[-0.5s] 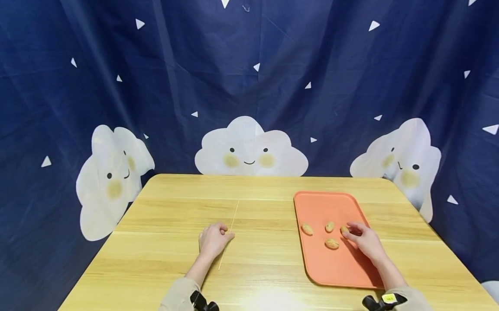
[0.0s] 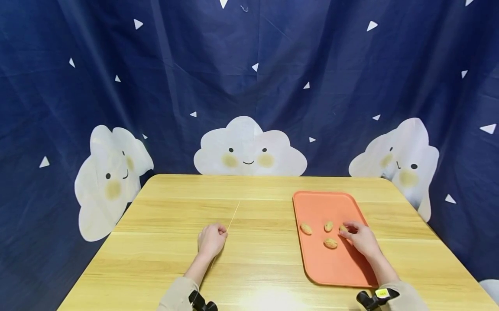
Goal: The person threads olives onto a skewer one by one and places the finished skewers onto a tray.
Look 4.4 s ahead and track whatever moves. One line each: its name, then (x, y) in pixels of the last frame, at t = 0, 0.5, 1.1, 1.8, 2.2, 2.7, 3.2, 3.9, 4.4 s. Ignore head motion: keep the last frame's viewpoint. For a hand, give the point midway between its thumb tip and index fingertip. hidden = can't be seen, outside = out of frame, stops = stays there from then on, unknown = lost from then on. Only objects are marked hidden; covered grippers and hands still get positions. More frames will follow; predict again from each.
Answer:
thin wooden skewer: (228, 230) (226, 230) (230, 231) (233, 225) (233, 222) (244, 222) (252, 227) (262, 232) (262, 233)
yellow-green olive: (343, 230) (344, 230) (344, 230) (346, 229) (344, 226) (336, 221) (322, 222) (308, 228) (307, 229)
left hand: (225, 234) (221, 236) (222, 236) (222, 232) (221, 231) (228, 230) (235, 234) (241, 238) (239, 238)
right hand: (342, 229) (343, 230) (344, 231) (345, 230) (343, 225) (336, 220) (321, 221) (305, 228) (306, 230)

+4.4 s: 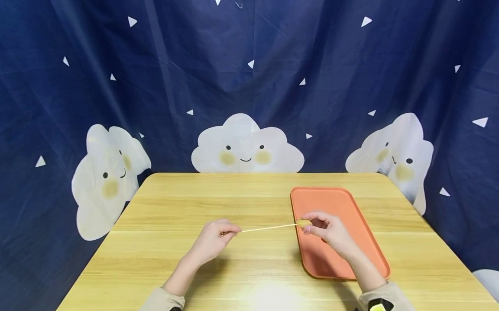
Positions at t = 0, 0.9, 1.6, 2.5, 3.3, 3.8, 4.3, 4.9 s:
thin wooden skewer: (260, 229) (263, 232) (267, 234) (271, 233) (266, 226) (267, 225) (274, 225) (281, 225)
yellow-green olive: (304, 224) (304, 228) (303, 228) (302, 227) (314, 220) (314, 221) (308, 221) (305, 222)
left hand: (237, 234) (241, 237) (246, 238) (249, 238) (241, 231) (240, 231) (242, 230) (247, 231)
right hand: (303, 224) (300, 229) (300, 229) (300, 228) (313, 220) (313, 220) (308, 221) (304, 222)

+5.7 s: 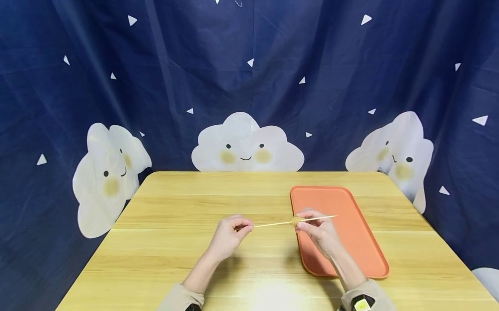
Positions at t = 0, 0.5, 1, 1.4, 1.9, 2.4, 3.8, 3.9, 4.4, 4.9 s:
thin wooden skewer: (285, 222) (290, 222) (291, 223) (293, 225) (293, 227) (294, 227) (270, 225) stops
yellow-green olive: (298, 221) (293, 222) (286, 225) (284, 227) (281, 228) (280, 228) (258, 228) stops
left hand: (252, 230) (255, 229) (257, 231) (261, 232) (261, 234) (263, 232) (243, 232) stops
right hand: (297, 221) (293, 222) (285, 225) (283, 228) (281, 230) (279, 229) (328, 225) (329, 225) (326, 236) (324, 234)

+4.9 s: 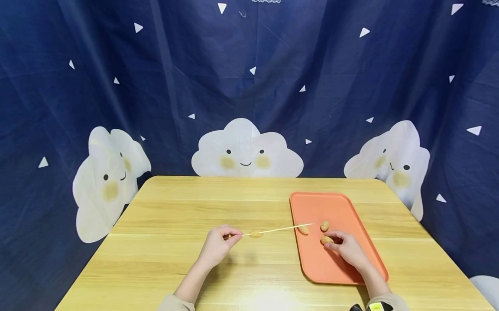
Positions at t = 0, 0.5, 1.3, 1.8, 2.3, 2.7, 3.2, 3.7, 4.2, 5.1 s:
yellow-green olive: (327, 241) (326, 234) (316, 230) (314, 232) (312, 234) (310, 235) (305, 235) (303, 228) (302, 230) (293, 232)
right hand: (323, 240) (323, 233) (314, 230) (310, 234) (309, 236) (306, 237) (301, 236) (302, 230) (301, 232) (290, 235)

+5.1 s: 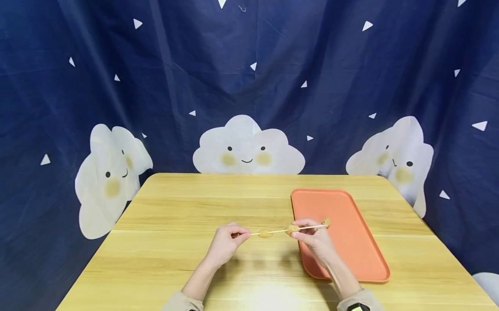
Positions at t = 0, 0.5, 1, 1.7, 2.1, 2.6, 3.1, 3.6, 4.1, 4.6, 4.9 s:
thin wooden skewer: (278, 232) (280, 231) (281, 232) (282, 231) (285, 231) (279, 230) (268, 223) stops
yellow-green olive: (264, 234) (267, 235) (268, 236) (269, 235) (271, 236) (267, 233) (256, 229) stops
yellow-green olive: (293, 229) (290, 230) (288, 232) (288, 230) (289, 230) (284, 230) (273, 223) stops
left hand: (248, 237) (251, 238) (252, 238) (254, 238) (256, 238) (253, 236) (242, 232) stops
right hand: (291, 232) (289, 233) (286, 234) (286, 232) (288, 233) (292, 232) (318, 219) (329, 214) (327, 218) stops

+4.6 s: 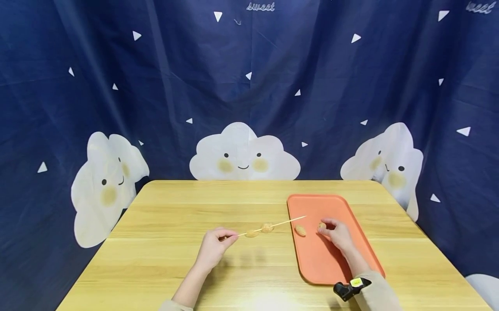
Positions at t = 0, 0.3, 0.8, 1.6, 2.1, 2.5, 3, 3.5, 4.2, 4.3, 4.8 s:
yellow-green olive: (322, 226) (323, 226) (325, 225) (323, 222) (313, 221) (308, 221) (308, 219) (306, 224) (301, 229) stops
right hand: (320, 227) (321, 225) (324, 223) (320, 222) (311, 222) (307, 222) (306, 220) (304, 225) (302, 231) stops

